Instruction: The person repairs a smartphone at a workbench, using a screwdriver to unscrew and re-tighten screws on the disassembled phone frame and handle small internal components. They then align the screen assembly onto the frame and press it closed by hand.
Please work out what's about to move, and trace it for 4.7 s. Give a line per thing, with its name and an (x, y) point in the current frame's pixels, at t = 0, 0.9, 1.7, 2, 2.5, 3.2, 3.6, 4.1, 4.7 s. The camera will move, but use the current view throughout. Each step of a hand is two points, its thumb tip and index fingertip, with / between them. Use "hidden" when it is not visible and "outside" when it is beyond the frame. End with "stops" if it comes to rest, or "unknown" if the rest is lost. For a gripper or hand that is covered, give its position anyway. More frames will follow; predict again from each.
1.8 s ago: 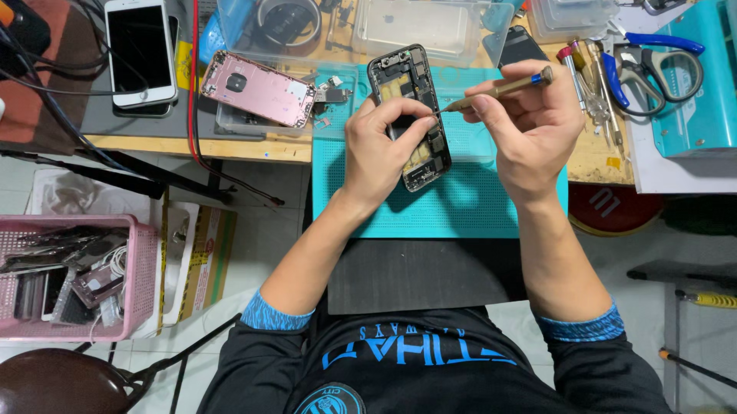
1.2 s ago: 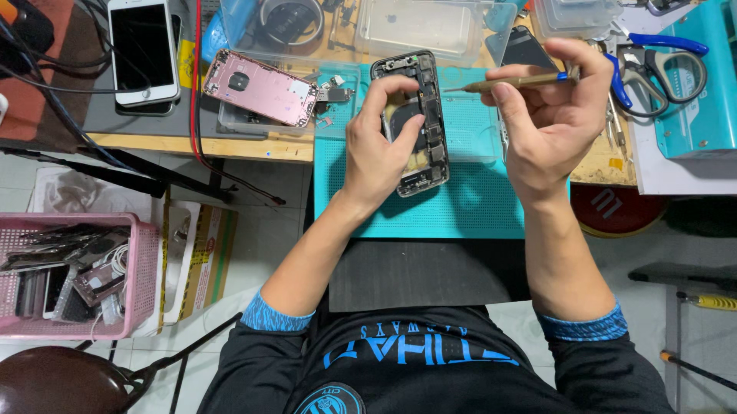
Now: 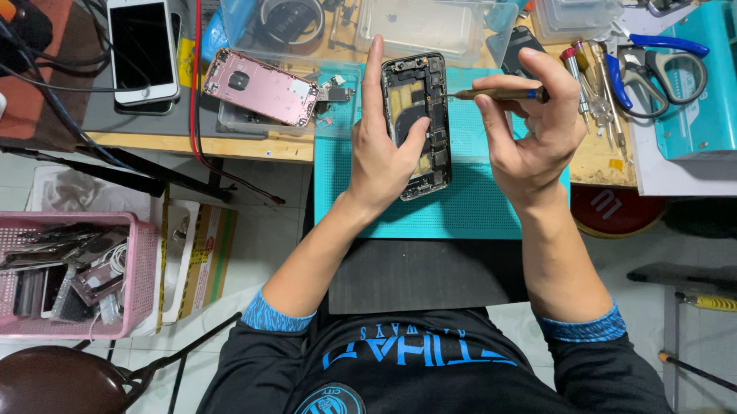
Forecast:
opened black smartphone frame: (416, 124) (405, 134) (410, 150) (402, 150) (400, 147) (408, 144) (413, 141) (413, 137) (414, 126)
gold precision screwdriver with blue band: (497, 93) (507, 114) (518, 127) (512, 150) (509, 148) (505, 148) (503, 145) (507, 140) (512, 107)
left hand: (424, 120)/(373, 46) (414, 127)/(422, 102) (438, 129)/(443, 122) (431, 126)/(432, 121) (428, 124)/(429, 115) (432, 125)/(430, 112) (430, 124)/(431, 115) (430, 121)/(430, 110) (428, 107)/(432, 103)
right hand: (480, 90)/(525, 55) (485, 104)/(514, 99) (494, 115)/(528, 105) (483, 136)/(508, 127) (487, 134)/(523, 127) (480, 138)/(505, 128) (480, 135)/(501, 129) (483, 136)/(520, 124) (484, 97)/(524, 73)

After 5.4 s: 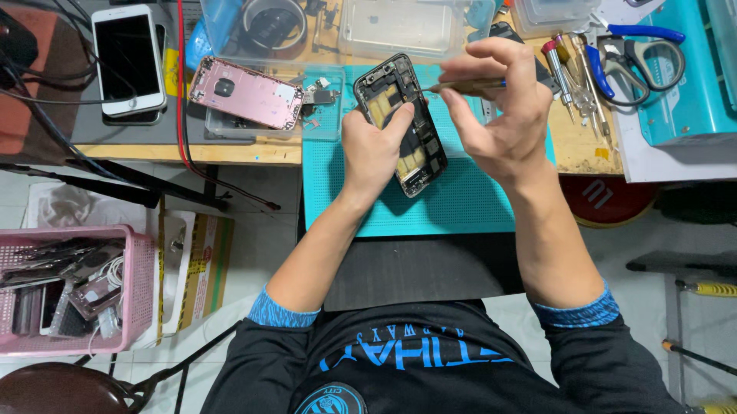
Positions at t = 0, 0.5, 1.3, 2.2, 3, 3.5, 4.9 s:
opened black smartphone frame: (402, 124) (399, 119) (395, 114) (388, 102) (382, 96) (390, 91) (347, 97)
gold precision screwdriver with blue band: (470, 85) (468, 87) (472, 96) (474, 97) (463, 86) (471, 83) (480, 72)
left hand: (409, 105)/(412, 99) (408, 103)/(415, 92) (406, 106)/(406, 99) (397, 98)/(396, 94) (392, 89)/(390, 86) (401, 83)/(399, 81) (345, 89)/(316, 47)
right hand: (453, 91)/(476, 56) (447, 85)/(474, 67) (459, 91)/(490, 76) (457, 88)/(472, 85) (446, 86)/(467, 78) (454, 79)/(473, 66) (476, 81)/(481, 69)

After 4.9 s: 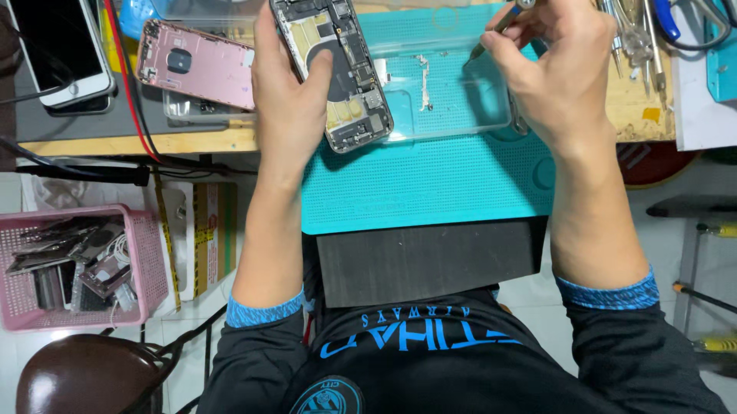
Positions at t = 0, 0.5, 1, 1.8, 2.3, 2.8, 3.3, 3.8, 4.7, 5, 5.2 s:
opened black smartphone frame: (330, 63) (330, 58) (296, 61) (405, 59) (381, 71) (379, 77) (388, 82) (388, 82) (401, 99) stops
gold precision screwdriver with blue band: (503, 23) (473, 30) (458, 31) (539, 12) (559, 7) (520, 25) (509, 65) (498, 67) (493, 60) stops
left hand: (327, 53)/outside (307, 37)/outside (280, 53)/outside (439, 72)/(431, 57) (403, 66)/(399, 62) (402, 81)/(396, 73) (412, 92)/(408, 80) (414, 91)/(411, 81) (410, 107)/(344, 17) (410, 110)/(346, 15) (416, 105)/(344, 12)
right hand: (497, 36)/(505, 20) (467, 40)/(462, 36) (448, 33)/(449, 31) (524, 13)/(517, 13) (536, 7)/(539, 15) (496, 20)/(503, 20) (482, 66)/(505, 45) (467, 69)/(491, 61) (461, 56)/(490, 43) stops

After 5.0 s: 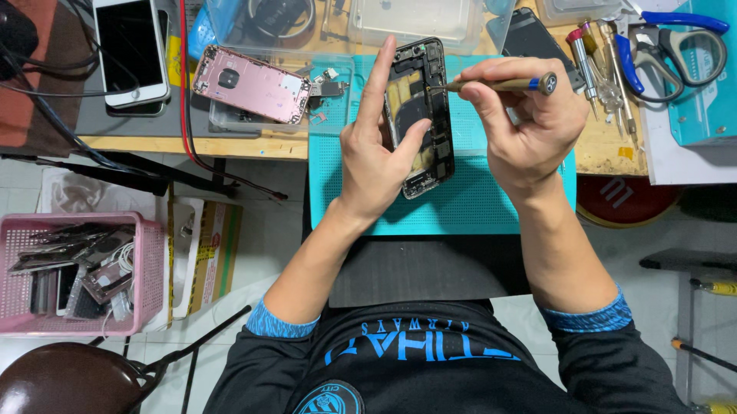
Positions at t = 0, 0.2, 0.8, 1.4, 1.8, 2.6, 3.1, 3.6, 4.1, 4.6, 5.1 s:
gold precision screwdriver with blue band: (493, 86) (495, 87) (493, 88) (496, 90) (498, 89) (508, 77) (501, 82) (501, 85) (509, 81) (516, 78) (502, 84)
left hand: (424, 126)/(383, 45) (429, 123)/(380, 44) (427, 123)/(373, 44) (425, 116)/(401, 55) (428, 115)/(420, 98) (426, 107)/(417, 93) (422, 108)/(419, 99) (422, 110)/(418, 102) (426, 115)/(419, 84) (419, 116)/(367, 39) (424, 119)/(371, 40)
right hand: (470, 82)/(492, 72) (470, 82)/(493, 75) (468, 86)/(493, 71) (472, 87)/(494, 77) (481, 87)/(498, 81) (500, 74)/(511, 64) (494, 78)/(504, 72) (487, 81)/(499, 78) (497, 77)/(508, 72) (499, 74)/(520, 70) (484, 83)/(506, 75)

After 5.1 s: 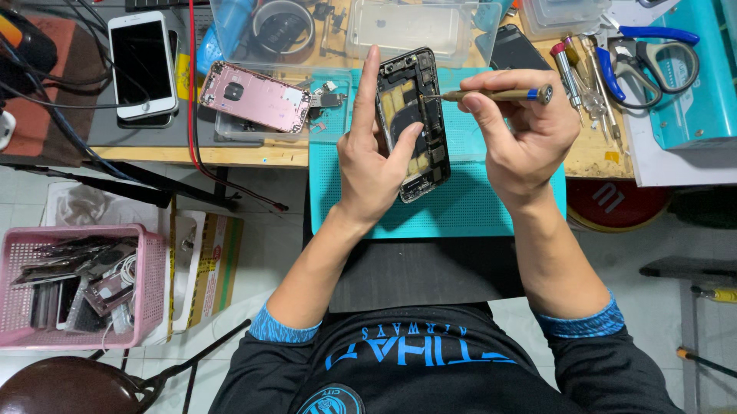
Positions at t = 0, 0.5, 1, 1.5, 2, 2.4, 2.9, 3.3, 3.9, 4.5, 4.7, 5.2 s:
opened black smartphone frame: (412, 123) (413, 124) (400, 112) (408, 117) (411, 117) (415, 118) (413, 111) stops
gold precision screwdriver with blue band: (488, 95) (487, 97) (479, 107) (481, 113) (484, 113) (491, 114) (487, 106) (484, 104) stops
left hand: (417, 129)/(366, 56) (419, 128)/(370, 57) (404, 116)/(391, 87) (408, 118)/(401, 85) (412, 119)/(403, 87) (416, 118)/(410, 86) (416, 110)/(407, 79) (414, 106)/(406, 79) (412, 104)/(402, 82) (415, 105)/(408, 89) stops
right hand: (472, 95)/(492, 86) (468, 95)/(489, 87) (457, 103)/(492, 104) (462, 107)/(474, 103) (467, 112)/(486, 97) (469, 109)/(490, 97) (466, 103)/(492, 86) (465, 97)/(486, 84) (457, 95)/(485, 76) (462, 101)/(494, 76) (462, 97)/(496, 76) (463, 96)/(492, 80)

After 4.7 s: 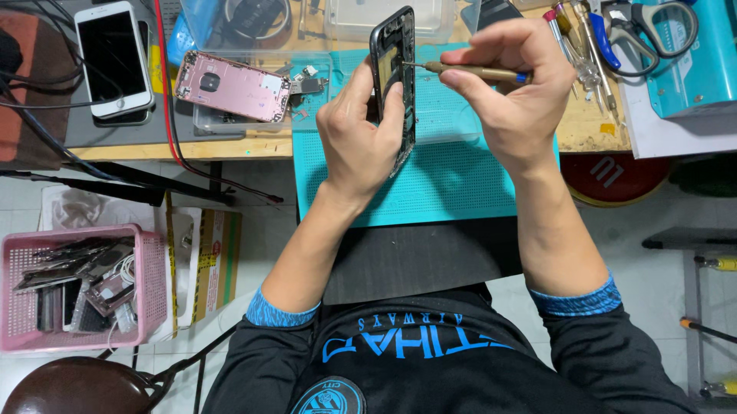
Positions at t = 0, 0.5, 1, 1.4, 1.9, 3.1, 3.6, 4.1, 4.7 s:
opened black smartphone frame: (393, 86) (391, 85) (387, 83) (382, 80) (329, 75) (329, 73) (325, 68) (325, 68) (302, 67)
gold precision screwdriver with blue band: (468, 71) (466, 70) (461, 72) (453, 69) (516, 40) (508, 48) (516, 49) (512, 52) (527, 47)
left hand: (397, 83)/(387, 63) (395, 80)/(386, 65) (393, 81)/(382, 68) (389, 85)/(371, 44) (334, 79)/(304, 38) (332, 80)/(286, 28) (330, 78)/(279, 23) (331, 80)/(278, 24) (326, 71)/(262, 20)
right hand: (444, 68)/(478, 41) (444, 66)/(473, 47) (449, 73)/(479, 59) (437, 71)/(459, 61) (514, 35)/(529, 34) (494, 52)/(491, 45) (509, 58)/(508, 51) (538, 48)/(527, 48) (517, 61)/(523, 71)

